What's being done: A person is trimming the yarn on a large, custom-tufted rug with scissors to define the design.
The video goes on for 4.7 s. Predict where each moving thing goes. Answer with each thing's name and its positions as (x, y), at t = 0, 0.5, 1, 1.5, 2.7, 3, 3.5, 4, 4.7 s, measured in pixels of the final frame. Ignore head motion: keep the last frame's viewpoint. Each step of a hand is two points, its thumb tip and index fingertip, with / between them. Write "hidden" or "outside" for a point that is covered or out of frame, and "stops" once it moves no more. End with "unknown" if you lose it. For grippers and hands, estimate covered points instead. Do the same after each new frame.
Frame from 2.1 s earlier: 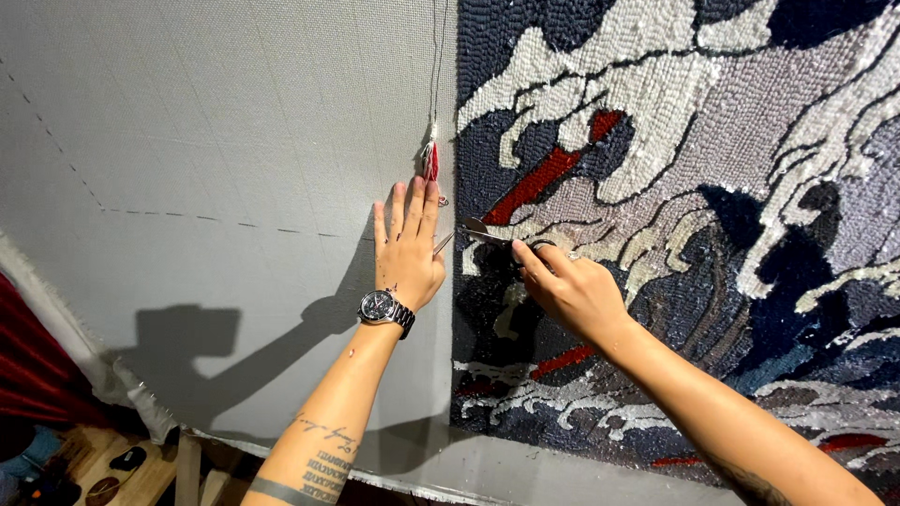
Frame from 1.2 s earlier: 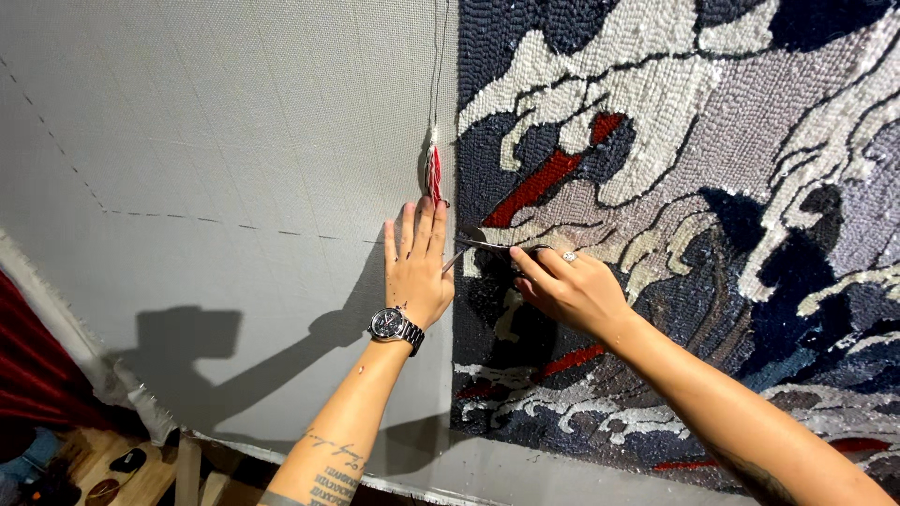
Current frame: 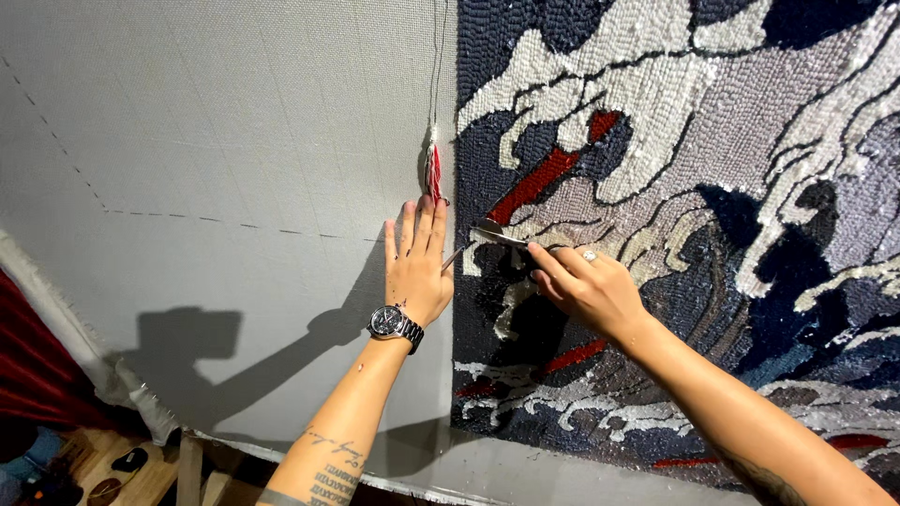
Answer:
duckbill scissors: (512, 242) (504, 241) (512, 246) (554, 248) (557, 252) (559, 255) (557, 266) (570, 306) (568, 310)
metal tweezers: (453, 259) (454, 258) (453, 258) (453, 258) (451, 263) (455, 286) (504, 406) (515, 410) (531, 416)
left hand: (441, 258)/(442, 202) (440, 262)/(443, 202) (441, 259)/(443, 202) (441, 264)/(441, 202) (443, 267)/(437, 208) (446, 287)/(444, 230) (487, 406)/(506, 373) (461, 441)/(476, 409) (513, 408)/(547, 366)
right hand: (541, 271)/(533, 253) (537, 267)/(521, 246) (546, 272)/(532, 257) (579, 281)/(575, 259) (581, 283)/(577, 266) (591, 285)/(578, 272) (584, 295)/(577, 273) (598, 333)/(589, 307) (596, 337)/(586, 312)

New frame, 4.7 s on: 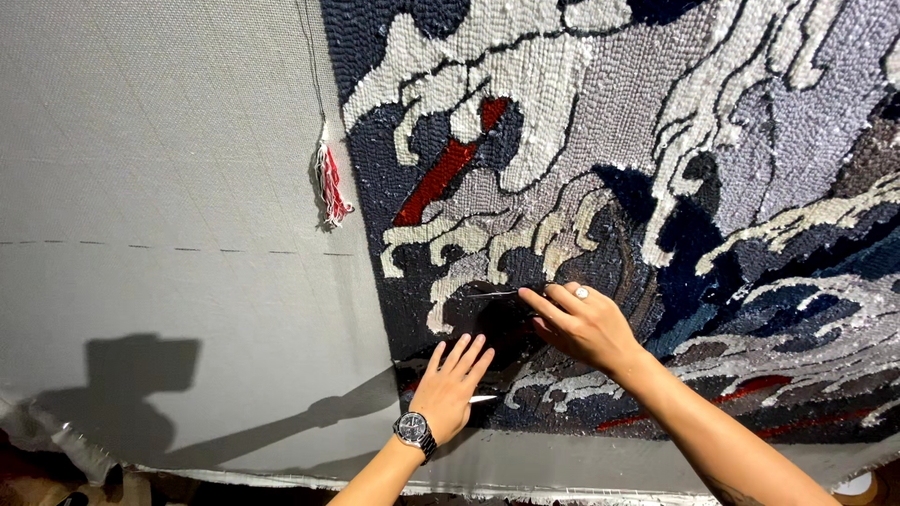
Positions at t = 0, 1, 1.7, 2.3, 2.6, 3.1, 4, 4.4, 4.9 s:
duckbill scissors: (506, 292) (503, 296) (499, 290) (504, 297) (519, 293) (572, 308) (659, 276) (666, 257) (636, 237)
metal tweezers: (482, 399) (479, 382) (478, 377) (485, 379) (485, 345) (511, 283) (619, 271) (620, 260) (596, 309)
left hand: (466, 394)/(493, 349) (457, 382)/(486, 330) (457, 381)/(485, 328) (465, 385)/(488, 335) (466, 348)/(485, 288) (494, 289)/(508, 221) (591, 254)/(639, 201) (593, 243)/(634, 186) (575, 290)/(619, 253)
right hand: (535, 316)/(523, 293) (533, 314)/(519, 298) (539, 305)/(513, 292) (534, 317)/(519, 300) (533, 324)/(540, 283) (565, 338)/(581, 307) (644, 318)/(668, 291) (651, 298)/(679, 271) (627, 272)/(648, 244)

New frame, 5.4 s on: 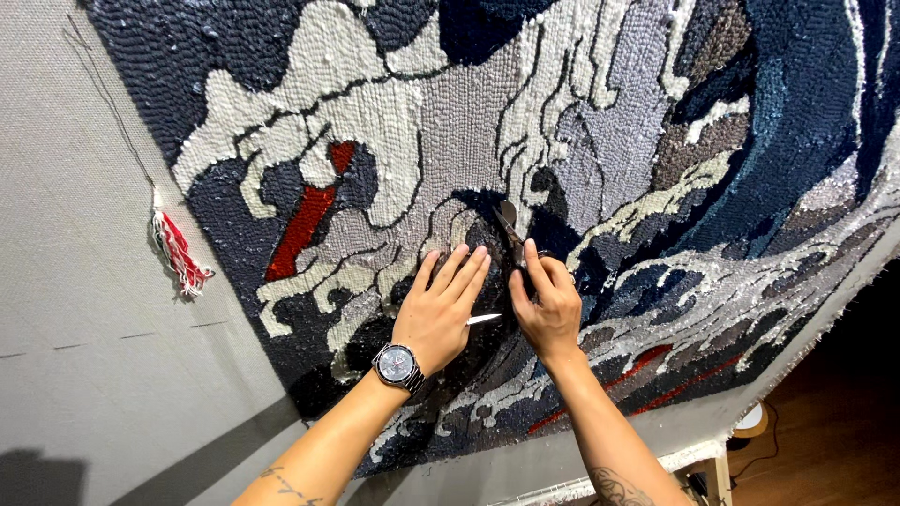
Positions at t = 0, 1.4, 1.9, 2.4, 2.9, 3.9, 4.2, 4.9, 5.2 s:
duckbill scissors: (516, 238) (516, 235) (511, 229) (507, 227) (501, 223) (491, 226) (492, 226) (488, 220) (484, 221)
metal tweezers: (484, 318) hidden (474, 318) (472, 316) (471, 314) (470, 314) (468, 313) (460, 312) (450, 305)
right hand: (518, 272)/(525, 246) (514, 271)/(523, 244) (503, 265)/(518, 236) (503, 261)/(514, 231) (508, 256)/(508, 230) (486, 264)/(500, 233) (497, 261)/(500, 234) (485, 259)/(499, 225) (490, 258)/(494, 228)

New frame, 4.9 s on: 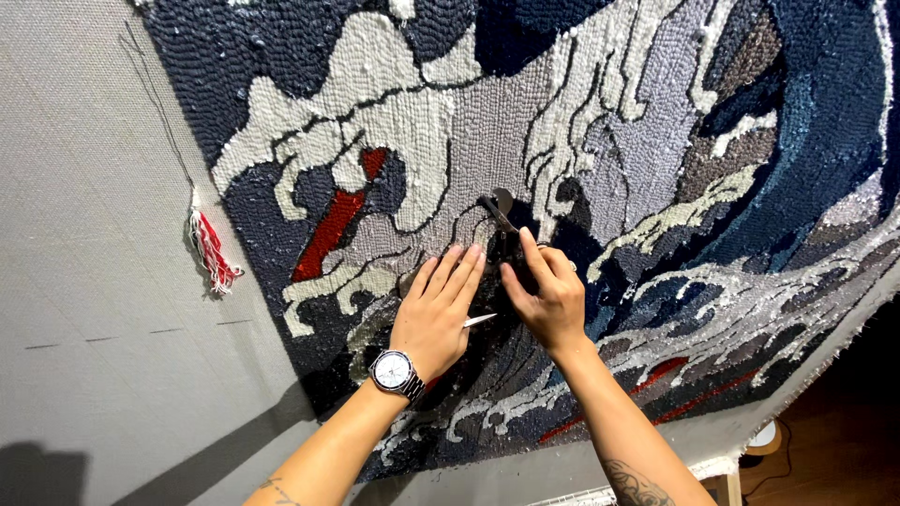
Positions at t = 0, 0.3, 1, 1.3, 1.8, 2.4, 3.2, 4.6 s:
duckbill scissors: (509, 228) (506, 228) (534, 184) (568, 208) (587, 189) (597, 195) (611, 191) (650, 175)
metal tweezers: (480, 319) (470, 312) (476, 278) (511, 269) (558, 254) (568, 257) (584, 263) (583, 284)
left hand: (461, 313)/(485, 257) (452, 306)/(473, 248) (455, 277)/(477, 212) (485, 268)/(510, 204) (527, 255)/(555, 191) (541, 255)/(568, 192) (556, 261)/(587, 200) (555, 279)/(590, 225)
right hand: (504, 266)/(520, 233) (510, 266)/(516, 236) (529, 227)/(546, 191) (559, 246)/(576, 211) (590, 232)/(597, 202) (591, 232)/(611, 198) (614, 227)/(624, 197) (640, 218)/(660, 183)

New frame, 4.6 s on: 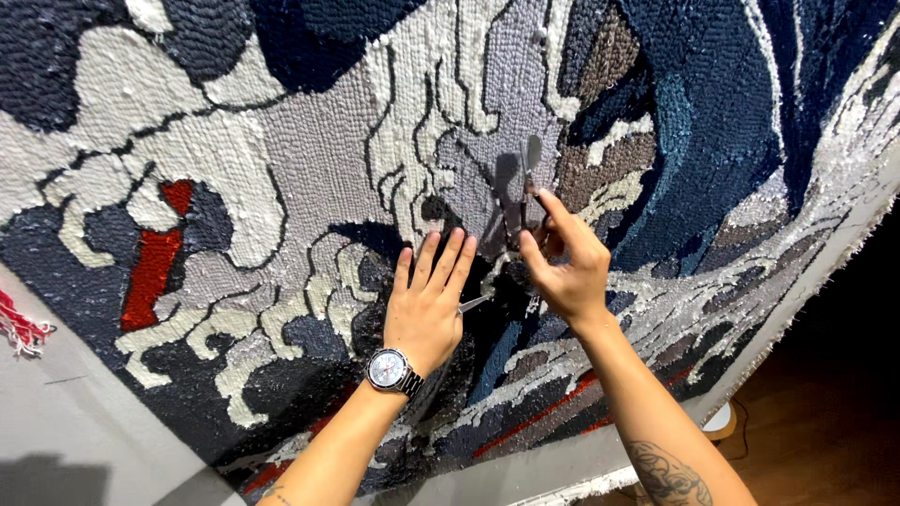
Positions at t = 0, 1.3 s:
duckbill scissors: (532, 186) (602, 365)
metal tweezers: (474, 304) (553, 385)
left hand: (448, 299)/(475, 241) (528, 370)/(561, 333)
right hand: (527, 231)/(541, 194) (604, 389)/(614, 363)

